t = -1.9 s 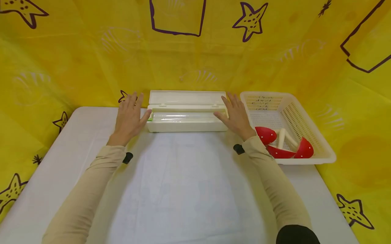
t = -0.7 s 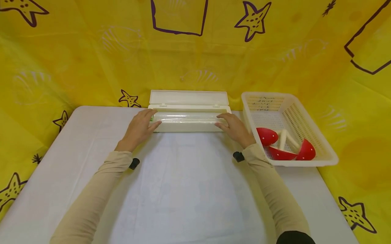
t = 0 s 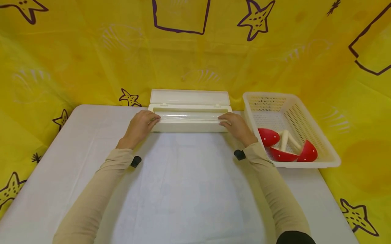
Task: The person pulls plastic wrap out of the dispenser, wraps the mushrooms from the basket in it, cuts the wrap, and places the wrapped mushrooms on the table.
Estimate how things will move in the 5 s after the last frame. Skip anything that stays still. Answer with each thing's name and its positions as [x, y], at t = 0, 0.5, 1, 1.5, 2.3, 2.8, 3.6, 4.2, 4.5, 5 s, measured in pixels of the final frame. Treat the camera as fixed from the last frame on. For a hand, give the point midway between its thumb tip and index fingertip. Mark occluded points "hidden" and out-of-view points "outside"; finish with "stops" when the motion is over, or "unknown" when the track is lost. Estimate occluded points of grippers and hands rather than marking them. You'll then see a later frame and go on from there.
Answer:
clear plastic wrap: [190, 119] [191, 118] [190, 118] [190, 117] [191, 118] [191, 117] [191, 115] [191, 113] stops
left hand: [156, 120] [156, 118] [155, 116] [155, 114] [155, 115] [155, 112] [155, 110] [153, 106] [152, 103] [150, 97]
right hand: [218, 121] [221, 117] [221, 116] [222, 113] [221, 114] [222, 114] [223, 111] [225, 107] [226, 105] [230, 100]

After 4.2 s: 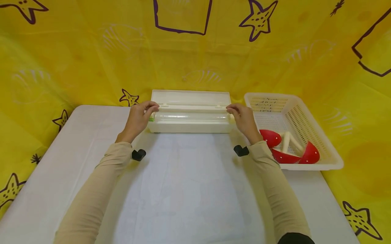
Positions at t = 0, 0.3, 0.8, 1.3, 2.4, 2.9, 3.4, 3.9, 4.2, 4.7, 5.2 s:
clear plastic wrap: [192, 114] [192, 113] [193, 111] [193, 109] [194, 107] [194, 106] [195, 106] [195, 109] [195, 111] [195, 117] [195, 130]
left hand: [154, 107] [153, 103] [151, 98] [149, 95] [146, 90] [144, 89] [142, 88] [141, 94] [139, 103] [138, 113] [138, 142]
right hand: [226, 108] [228, 106] [231, 101] [235, 97] [242, 94] [244, 91] [246, 91] [248, 97] [250, 106] [250, 115] [249, 140]

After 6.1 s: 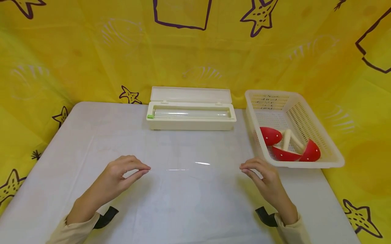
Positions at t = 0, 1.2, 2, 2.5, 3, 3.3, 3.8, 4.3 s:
left hand: [144, 175] [151, 181] stops
right hand: [241, 173] [229, 180] [228, 182] [229, 180] [231, 182] [232, 182] [234, 181] [238, 178]

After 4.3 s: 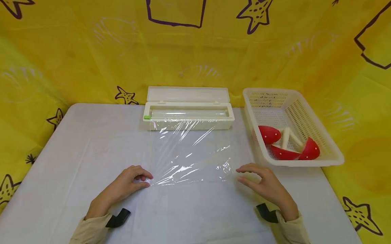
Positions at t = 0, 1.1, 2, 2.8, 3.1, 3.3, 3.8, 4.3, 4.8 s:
red-capped toy mushroom: [272, 136] [272, 136] [272, 136] [272, 138] [272, 139] [272, 137] [274, 129] [273, 125] [265, 120]
right hand: [237, 178] [265, 148] [269, 134] [268, 138] [269, 139] [272, 137] [276, 130] [277, 127] [268, 125]

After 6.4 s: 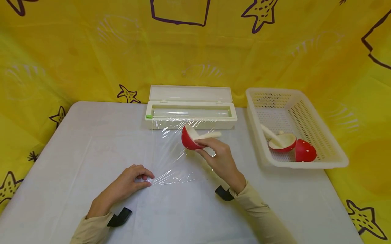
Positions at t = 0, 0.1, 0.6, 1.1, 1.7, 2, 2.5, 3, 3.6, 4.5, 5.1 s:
clear plastic wrap: [189, 153] [188, 155] [190, 150] [191, 150] [191, 150] [191, 150] [191, 149] [191, 144] [192, 137] [193, 132] [193, 132]
red-capped toy mushroom: [196, 138] [193, 140] [190, 144] [190, 148] [192, 149] [192, 149] [192, 149] [192, 149] [192, 139] [193, 133] [191, 136]
left hand: [148, 183] [148, 183] [149, 183] [151, 183] [150, 182] [150, 181] [153, 176] [152, 171] [153, 155] [158, 130] [171, 132]
right hand: [193, 148] [190, 151] [184, 156] [184, 161] [203, 164] [215, 171] [221, 177] [225, 163] [225, 138] [223, 125] [203, 135]

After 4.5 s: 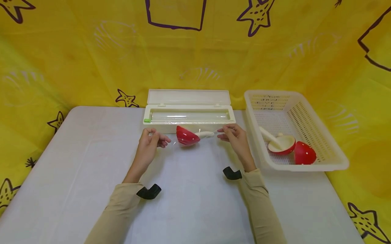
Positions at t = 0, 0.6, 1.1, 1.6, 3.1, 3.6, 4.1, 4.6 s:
clear plastic wrap: [191, 135] [191, 135] [191, 137] [192, 137] [194, 134] [194, 134] [194, 130] [193, 126]
red-capped toy mushroom: [191, 136] [189, 139] [191, 142] [193, 144] [190, 140] [189, 139] [190, 133] [191, 127]
left hand: [155, 133] [169, 135] [179, 147] [180, 149] [176, 140] [176, 139] [176, 133] [176, 129]
right hand: [221, 128] [201, 138] [205, 143] [207, 144] [205, 141] [205, 142] [207, 137] [208, 131]

